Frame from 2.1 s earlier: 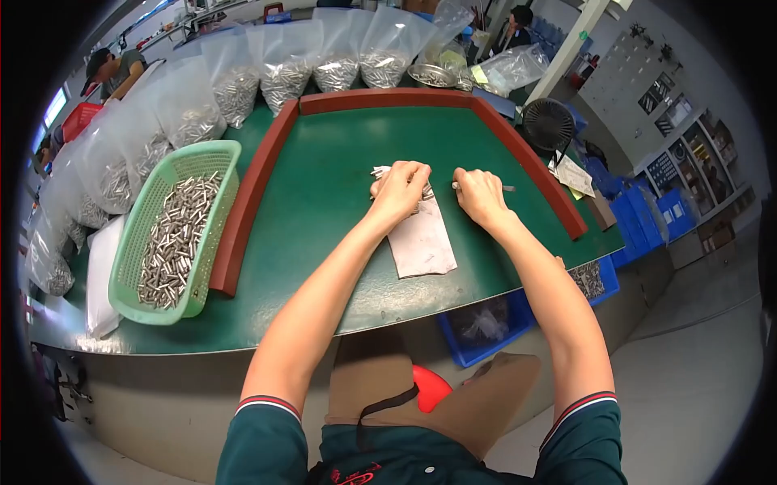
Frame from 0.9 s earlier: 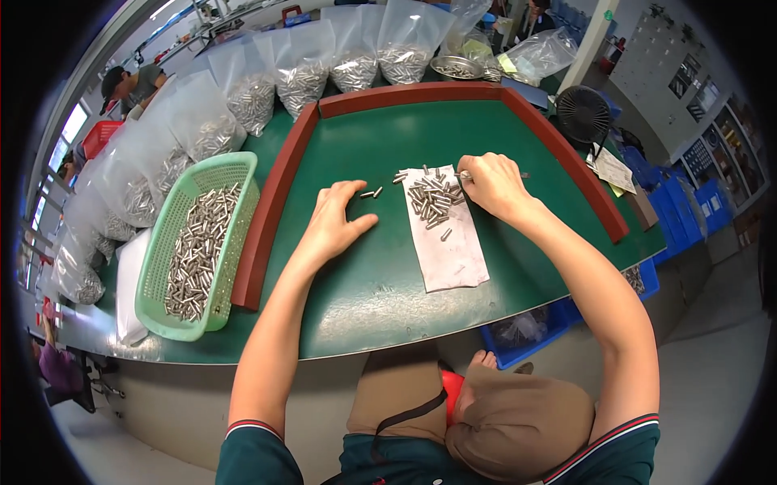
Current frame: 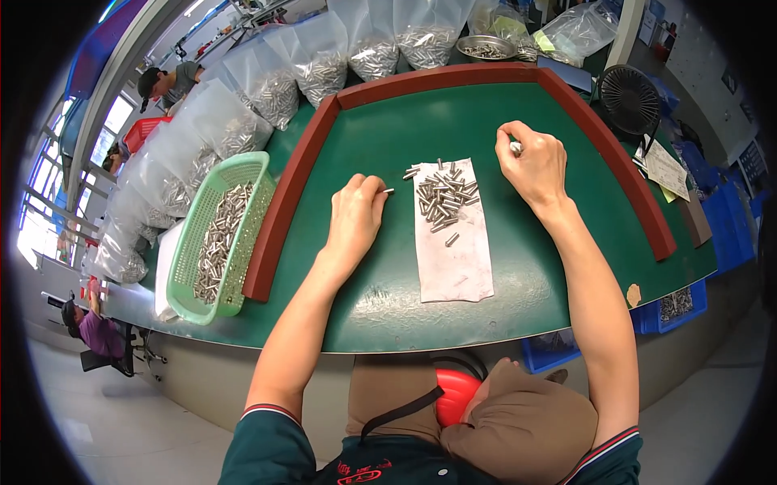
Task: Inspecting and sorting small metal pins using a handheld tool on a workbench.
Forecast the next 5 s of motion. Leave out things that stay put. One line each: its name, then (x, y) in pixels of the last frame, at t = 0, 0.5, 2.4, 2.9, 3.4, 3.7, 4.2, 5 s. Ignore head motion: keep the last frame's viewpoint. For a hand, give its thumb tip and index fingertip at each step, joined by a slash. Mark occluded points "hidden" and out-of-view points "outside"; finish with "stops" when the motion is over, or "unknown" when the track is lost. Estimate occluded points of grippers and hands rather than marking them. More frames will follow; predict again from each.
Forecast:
flat metal hand tool: (516, 148) (505, 160) (488, 217) (482, 222) (475, 227) (472, 230) (461, 237) (444, 248)
small metal pin: (387, 192) (415, 204) (405, 211) (394, 205) (406, 210) (429, 248) stops
left hand: (377, 193)/(375, 190) (405, 214)/(402, 207) (401, 221)/(409, 216) (396, 210)/(408, 210) (405, 221)/(413, 220) (425, 261)/(417, 256) stops
right hand: (501, 136)/(502, 137) (490, 144)/(491, 147) (512, 168)/(513, 208) unknown

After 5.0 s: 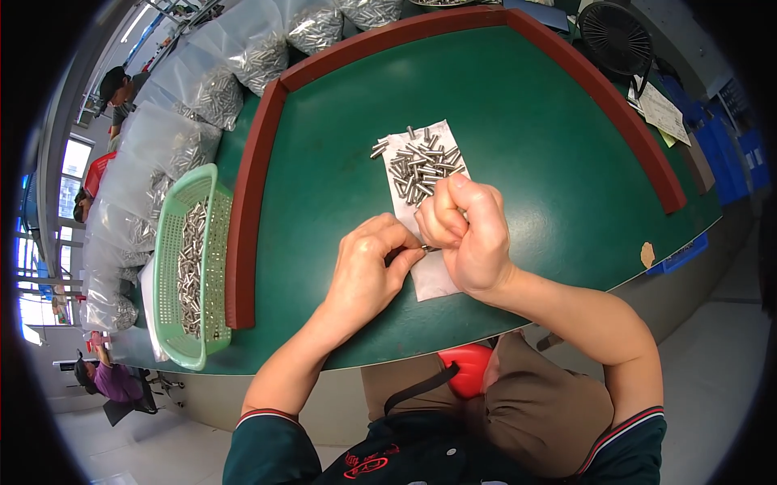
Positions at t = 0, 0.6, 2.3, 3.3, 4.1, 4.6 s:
small metal pin: (425, 247) (395, 221) hidden hidden hidden hidden
small metal pin: (379, 145) (379, 145) (355, 160) (424, 251) (425, 249) (385, 202)
left hand: (414, 253)/(408, 249) (384, 213)/(400, 215) (350, 157)/(363, 157) (418, 258)/(404, 253) (417, 256)/(398, 256) (375, 197)/(393, 193)

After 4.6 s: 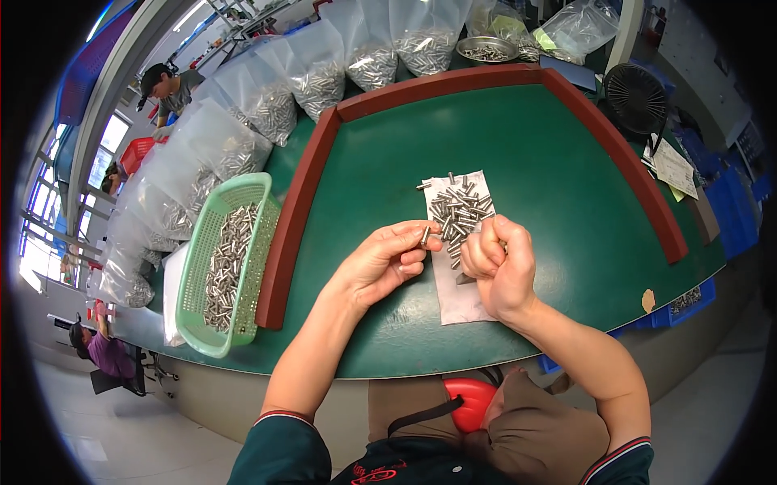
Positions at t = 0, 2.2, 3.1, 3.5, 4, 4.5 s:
flat metal hand tool: (474, 269) hidden (461, 272) (466, 273) (495, 256) (500, 251)
small metal pin: (424, 186) (448, 280) (448, 278) (431, 241) hidden hidden
left hand: (418, 230)/(433, 229) (441, 285)/(427, 281) (441, 284)/(427, 283) (425, 241)/(436, 240) (433, 240)/(426, 249) (448, 262)/(440, 261)

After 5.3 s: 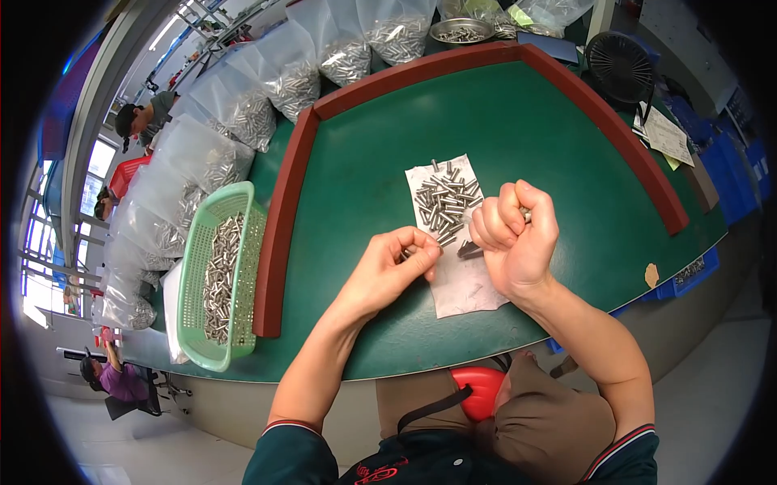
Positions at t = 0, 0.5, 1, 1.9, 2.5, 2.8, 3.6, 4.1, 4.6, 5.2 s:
flat metal hand tool: (489, 238) (477, 250) (473, 252) (463, 268) (504, 152) (502, 159) (497, 171) (494, 178) (489, 191) (471, 239)
small metal pin: (436, 246) (446, 267) (445, 266) (446, 265) (429, 213) (422, 219) hidden hidden hidden hidden
small metal pin: hidden hidden hidden hidden (463, 248) (463, 248) (462, 246) (427, 226) (438, 239) (448, 263)
left hand: (435, 250)/(435, 256) (441, 275)/(423, 272) (441, 273)/(426, 272) (439, 269)/(423, 270) (417, 211)/(426, 212) (410, 212)/(429, 210) (462, 253)/(451, 246) (419, 226)/(428, 222) (438, 236)/(440, 244) (442, 267)/(428, 260)
right hand: (517, 182)/(519, 227) (493, 191)/(501, 239) (492, 192)/(498, 239) (467, 206)/(477, 245) (528, 97)/(542, 130) (528, 100)/(542, 132) (516, 104)/(534, 141) (509, 110)/(527, 148) (504, 123)/(520, 168) (476, 182)/(491, 223)

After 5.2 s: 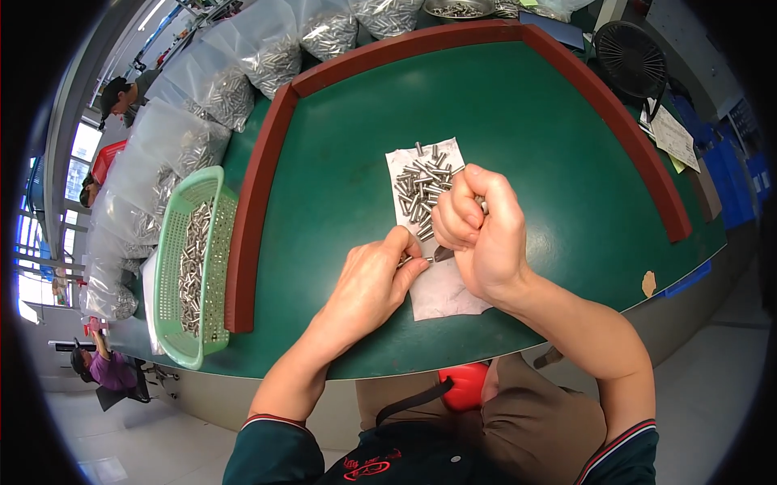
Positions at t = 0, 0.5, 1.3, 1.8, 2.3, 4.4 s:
flat metal hand tool: (455, 239) (454, 240) (480, 202) (481, 201) hidden (451, 239)
small metal pin: (429, 259) (427, 259) (386, 226) hidden hidden hidden
small metal pin: hidden hidden hidden hidden (399, 200) (421, 256)
left hand: (422, 263)/(407, 255) (423, 261)/(407, 258) (376, 214)/(381, 222) (392, 204)/(382, 212) (390, 202)/(383, 202) (406, 260)/(398, 261)
right hand: (465, 173)/(479, 220) (465, 177)/(479, 224) (511, 134)/(516, 186) (513, 131)/(519, 180) unknown

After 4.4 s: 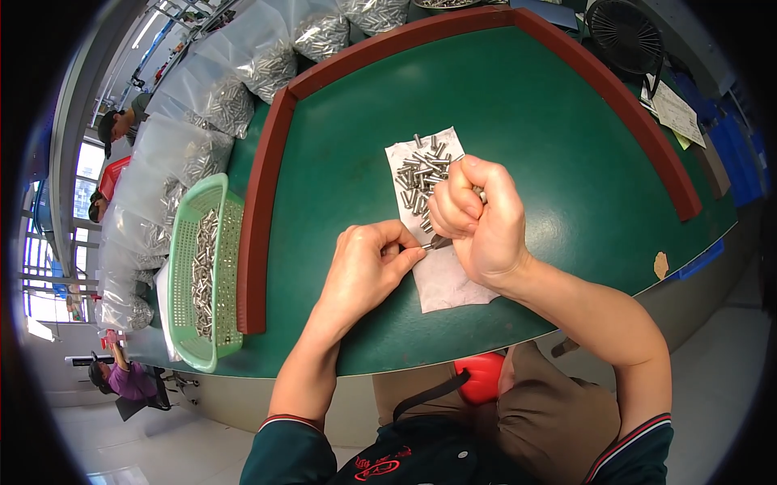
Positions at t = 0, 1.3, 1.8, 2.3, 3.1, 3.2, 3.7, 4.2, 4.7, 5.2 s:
flat metal hand tool: (452, 228) (447, 231) (448, 229) (449, 229) (451, 230) (451, 231) (445, 239) (458, 222) (485, 185) (486, 190)
small metal pin: (426, 247) (387, 207) hidden hidden hidden hidden hidden hidden hidden hidden
small metal pin: hidden hidden hidden (402, 205) (424, 250) (424, 251) (426, 249) (378, 203) hidden hidden
left hand: (411, 252)/(403, 253) (377, 208)/(386, 202) (389, 195)/(385, 207) (397, 218)/(390, 203) (412, 257)/(405, 254) (412, 257)/(405, 254) (414, 257)/(406, 255) (369, 202)/(377, 203) (403, 204)/(400, 214) (414, 219)/(410, 218)
right hand: (464, 160)/(478, 211) (460, 163)/(474, 211) (458, 162)/(474, 208) (457, 163)/(473, 209) (462, 166)/(478, 213) (462, 165)/(478, 213) (459, 166)/(473, 217) (474, 156)/(491, 204) (518, 119)/(525, 169) (514, 123)/(522, 173)

